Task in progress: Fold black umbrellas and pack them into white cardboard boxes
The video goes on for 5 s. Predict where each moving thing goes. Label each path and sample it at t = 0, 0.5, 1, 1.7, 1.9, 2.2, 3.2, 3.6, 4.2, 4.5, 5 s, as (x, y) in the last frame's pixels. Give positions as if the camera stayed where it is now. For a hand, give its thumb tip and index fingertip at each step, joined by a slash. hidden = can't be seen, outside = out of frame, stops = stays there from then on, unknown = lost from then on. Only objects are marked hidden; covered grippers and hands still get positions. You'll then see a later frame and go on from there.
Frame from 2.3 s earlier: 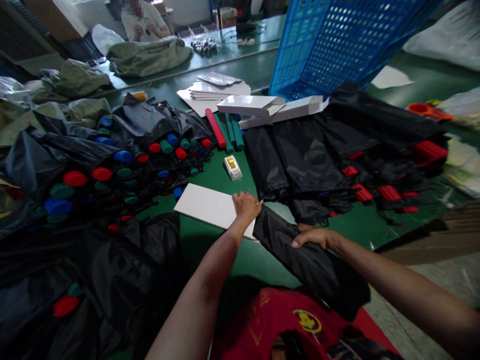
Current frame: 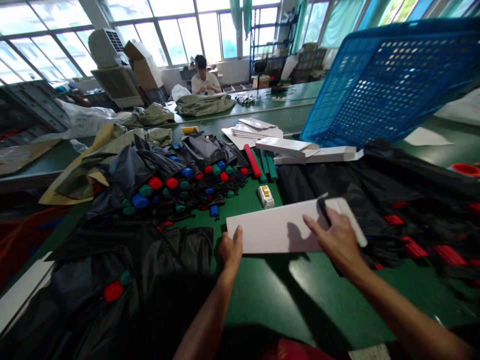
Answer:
white cardboard box: (279, 228) (237, 202) (237, 204) (242, 203) (244, 204) (244, 207) (228, 204) (227, 206) (227, 202) stops
black umbrella pouch: (323, 210) (234, 175) (228, 179) (242, 178) (244, 178) (251, 179) (218, 176) (220, 176) (224, 174) stops
right hand: (306, 216)/(315, 212) (226, 193)/(226, 177) (238, 207)/(233, 187) (242, 184)/(249, 171) (241, 184)/(249, 172) (235, 183)/(244, 174) (232, 172)/(233, 171) stops

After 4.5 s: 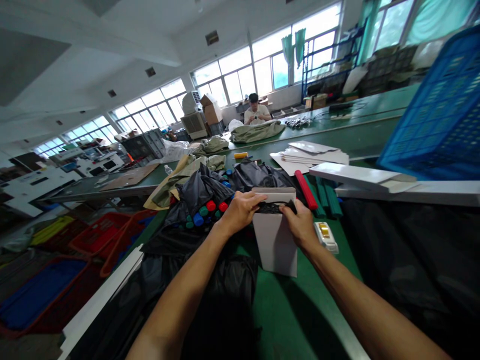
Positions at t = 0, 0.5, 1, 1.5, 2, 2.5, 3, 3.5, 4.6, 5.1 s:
left hand: (258, 207)/(269, 199) (253, 205)/(261, 198) (254, 201)/(257, 199) (254, 203)/(258, 197) (257, 211)/(261, 199) (260, 205)/(260, 196) (257, 205)/(257, 198) (249, 204)/(257, 204) (259, 202)/(259, 199) (265, 210)/(260, 205)
right hand: (282, 205)/(281, 204) (282, 204)/(282, 203) (282, 202)/(283, 203) (281, 203)/(282, 203) (281, 203)/(281, 203) (279, 204)/(279, 199) (282, 198)/(276, 194) (286, 201)/(279, 201) (280, 200)/(280, 200) (281, 203)/(279, 197)

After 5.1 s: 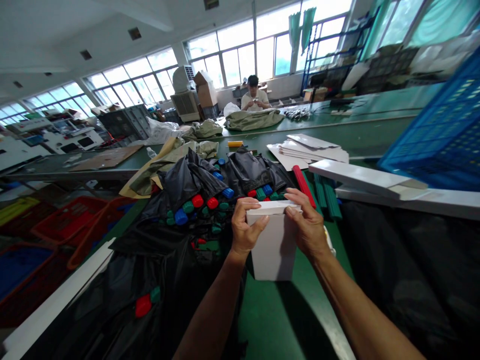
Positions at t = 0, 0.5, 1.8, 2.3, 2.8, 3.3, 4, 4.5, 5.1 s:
white cardboard box: (273, 244) (272, 240) (274, 216) (283, 227) (274, 222) (273, 224) (274, 232) (276, 232) (276, 228)
left hand: (267, 217)/(261, 209) (267, 214)/(261, 209) (272, 204)/(269, 202) (269, 213)/(272, 209) (264, 200)/(264, 199) (270, 208)/(269, 207) (274, 213)/(272, 212) stops
right hand: (287, 208)/(286, 199) (290, 209)/(286, 207) (287, 201)/(280, 198) (286, 204)/(279, 207) (278, 189)/(267, 192) (332, 241)/(329, 247) (327, 250)/(340, 255) (319, 251)/(330, 261) (314, 261)/(328, 270)

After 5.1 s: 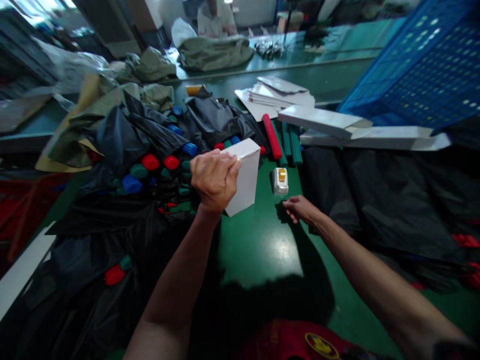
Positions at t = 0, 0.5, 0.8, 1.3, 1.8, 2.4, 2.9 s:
white cardboard box: (241, 177) (239, 182) (235, 182) (233, 184) (234, 184) (233, 180) (240, 177)
left hand: (239, 163)/(236, 160) (238, 171)/(238, 164) (236, 173)/(234, 165) (235, 172)/(227, 146) (234, 168)/(237, 153) (232, 165)/(239, 151) (239, 163)/(237, 151)
right hand: (277, 201)/(288, 205) (249, 171)/(258, 186) (236, 167)/(248, 179) (228, 165)/(245, 176) (229, 166)/(243, 176) (233, 165)/(240, 175) (228, 197)/(236, 209)

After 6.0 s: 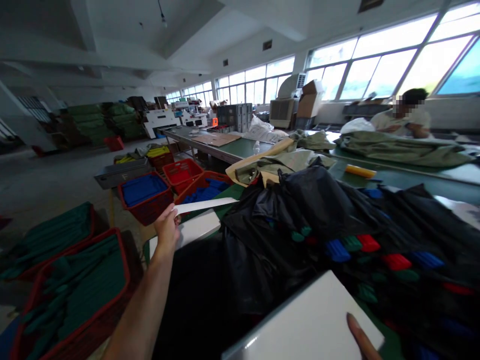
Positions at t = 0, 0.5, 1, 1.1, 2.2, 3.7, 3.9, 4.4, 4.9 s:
white cardboard box: hidden hidden (291, 304) (261, 299) (187, 230) hidden hidden hidden hidden
flat white box blank: (204, 205) (247, 151) (255, 167) stops
left hand: (178, 208)/(175, 204) (247, 173)/(240, 169) outside/(287, 284) outside/(264, 266) (189, 241)/(196, 217) unknown

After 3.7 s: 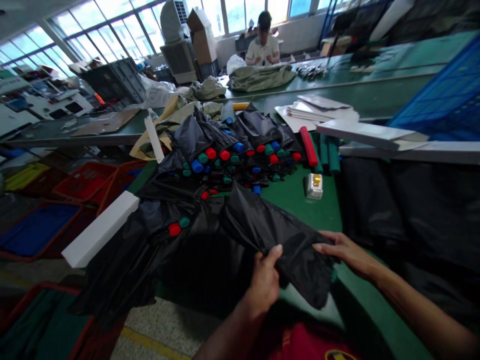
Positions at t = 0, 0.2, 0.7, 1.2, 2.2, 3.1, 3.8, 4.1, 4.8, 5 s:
black umbrella pouch: (276, 240) (304, 251) (305, 261) (308, 254) (293, 240) (291, 235) (290, 242) (296, 244) stops
left hand: (275, 246)/(275, 245) (319, 281)/(316, 297) (283, 247)/(269, 233) (276, 238)/(270, 248) (272, 233)/(262, 229) (310, 234)/(324, 215) (302, 211)/(299, 208) (291, 228)/(286, 223) (285, 233)/(276, 217) (280, 239)/(267, 226)
right hand: (310, 244)/(303, 244) (332, 241)/(335, 239) (346, 273)/(347, 258) (352, 247)/(341, 237) (322, 228)/(318, 220) (325, 229)/(327, 232) (326, 229)/(335, 236) (317, 229)/(324, 234) (307, 218)/(308, 218) (306, 213)/(309, 217)

